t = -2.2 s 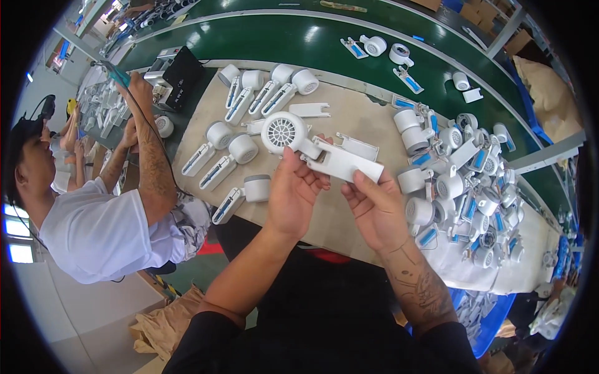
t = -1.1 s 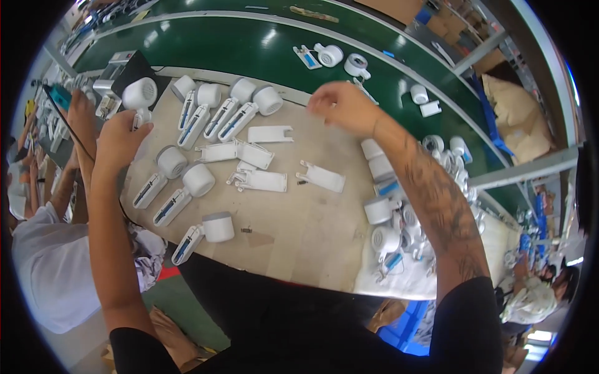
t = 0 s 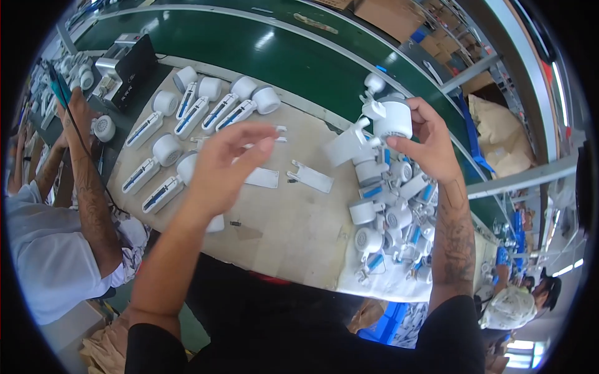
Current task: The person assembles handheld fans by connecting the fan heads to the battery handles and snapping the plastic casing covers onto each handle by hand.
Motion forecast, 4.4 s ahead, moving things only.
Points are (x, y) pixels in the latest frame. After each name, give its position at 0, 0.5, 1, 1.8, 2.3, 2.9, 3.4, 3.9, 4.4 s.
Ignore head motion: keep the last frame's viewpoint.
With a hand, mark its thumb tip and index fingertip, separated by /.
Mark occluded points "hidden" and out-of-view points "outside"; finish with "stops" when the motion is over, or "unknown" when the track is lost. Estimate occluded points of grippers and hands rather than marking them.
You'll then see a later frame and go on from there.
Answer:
white handheld fan: (379, 126) (397, 225) (409, 247) (356, 244) (238, 187) (261, 180) (237, 161) (175, 108) (179, 109)
white plastic handle cover: (312, 177) (312, 177) (312, 177) (309, 169) (307, 165) (290, 211) (262, 199) (194, 126) (208, 132)
left hand: (274, 158)/(272, 131) (367, 252)/(365, 177) (371, 256)/(377, 245) (343, 261)/(344, 247) (245, 195)/(252, 191) (279, 200)/(283, 186) (246, 185)/(249, 159) (174, 108)/(191, 108) (181, 115)/(191, 116)
right hand: (389, 139)/(394, 110) (412, 232)/(406, 190) (423, 253)/(418, 202) (357, 227)/(339, 187) (316, 179)/(324, 173) (303, 214)/(304, 215) (270, 212)/(262, 221) (251, 178)/(279, 185) (234, 128)/(248, 154)

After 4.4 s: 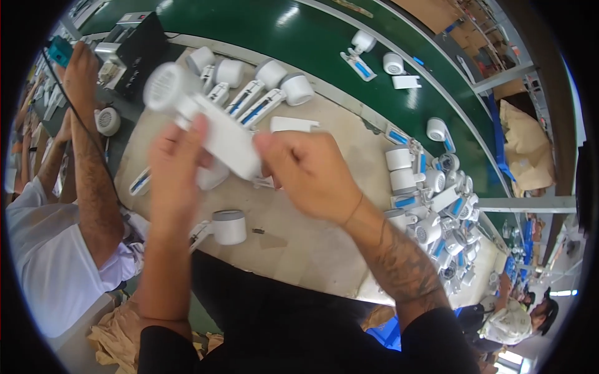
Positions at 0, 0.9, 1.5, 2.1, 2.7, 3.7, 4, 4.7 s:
white handheld fan: (189, 108) (167, 97) (164, 111) stops
white handheld fan: (360, 50) (382, 63) (367, 148) (379, 241) (390, 249) (283, 220) (258, 216) (271, 222)
left hand: (191, 116)/(205, 115) (135, 134)/(130, 131) (298, 214)/(295, 169) (340, 256)/(361, 242) (374, 272)/(377, 255) (288, 233)/(309, 228) (279, 234)/(289, 200) (299, 236)/(302, 200)
right hand: (261, 136)/(276, 164) (381, 63)/(392, 54) (369, 157)/(379, 118) (415, 237)/(414, 221) (412, 272)/(437, 218) (356, 196)/(361, 173) (302, 244)/(307, 231) (318, 245)/(326, 234)

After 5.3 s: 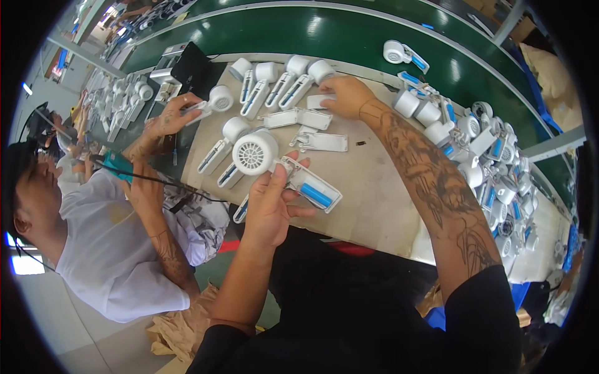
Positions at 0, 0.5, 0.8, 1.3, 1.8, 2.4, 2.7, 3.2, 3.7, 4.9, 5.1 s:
white handheld fan: (273, 165) (279, 154) (307, 151) (288, 162) (276, 143) (258, 99) (237, 94) (222, 104) (213, 108) stops
white handheld fan: (402, 54) (402, 54) (402, 54) (402, 54) (402, 54) (402, 54) (402, 54) (348, 42) (381, 81) (431, 164) (428, 165)
white plastic handle cover: (320, 102) (389, 120) (361, 164) (342, 171) (315, 167) (286, 116) (274, 109) hidden hidden hidden hidden
left hand: (279, 166)/(295, 153) (285, 158)/(300, 140) (315, 157)/(331, 136) (323, 171)/(310, 141) (293, 154)/(297, 138) (257, 110)/(275, 90) (248, 98)/(255, 88) (218, 120)/(208, 118) (268, 94)/(276, 82) (372, 177)/(389, 171) (378, 184)/(387, 181)
right hand: (327, 101)/(325, 90) (387, 119)/(390, 103) (370, 176)/(378, 169) (355, 179)/(368, 175) (325, 176)/(328, 183) (282, 131)/(307, 131) (293, 114)/(319, 132) (352, 54)/(345, 30) (389, 89)/(382, 47) (428, 150)/(405, 92) (435, 154)/(409, 97)

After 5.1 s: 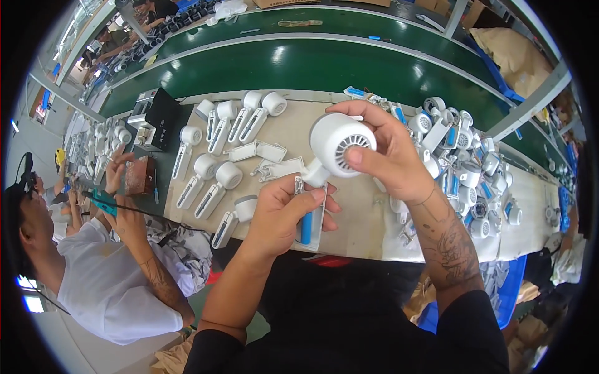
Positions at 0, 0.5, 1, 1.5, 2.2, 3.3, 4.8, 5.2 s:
white handheld fan: (329, 163) (294, 187) (229, 204) (258, 169) (275, 186) (178, 154) (184, 156) (184, 156)
white handheld fan: hidden hidden (389, 172) (389, 172) (389, 172) (387, 174) (345, 162) (344, 181)
white plastic handle cover: (285, 167) (281, 167) (278, 167) (299, 190) (308, 207) hidden hidden hidden
left hand: (320, 192)/(331, 189) (296, 197)/(311, 195) (236, 207)/(243, 197) (241, 171)/(275, 160) (289, 195)/(295, 184) (180, 168)/(170, 165) (335, 184)/(345, 180) (349, 204)/(351, 197)
right hand: (349, 153)/(331, 111) (299, 157)/(297, 142) (302, 171)/(297, 162) (321, 191)/(320, 194) (311, 215)/(321, 222) (386, 161)/(391, 155) (361, 149)/(354, 116) (354, 173)/(335, 144)

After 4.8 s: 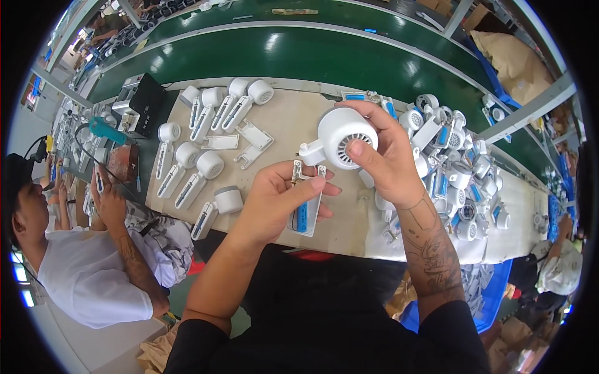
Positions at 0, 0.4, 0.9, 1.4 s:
white handheld fan: (329, 155) (327, 176) (255, 174) (207, 171)
white plastic handle cover: (255, 135) (255, 135) (255, 135) (267, 127)
left hand: (318, 179)/(329, 174) (332, 201)/(334, 193) (253, 183)/(269, 185) (213, 175)/(225, 168)
right hand: (347, 143)/(342, 108) (338, 168)/(320, 137) (264, 156)/(262, 138) (277, 139)/(284, 135)

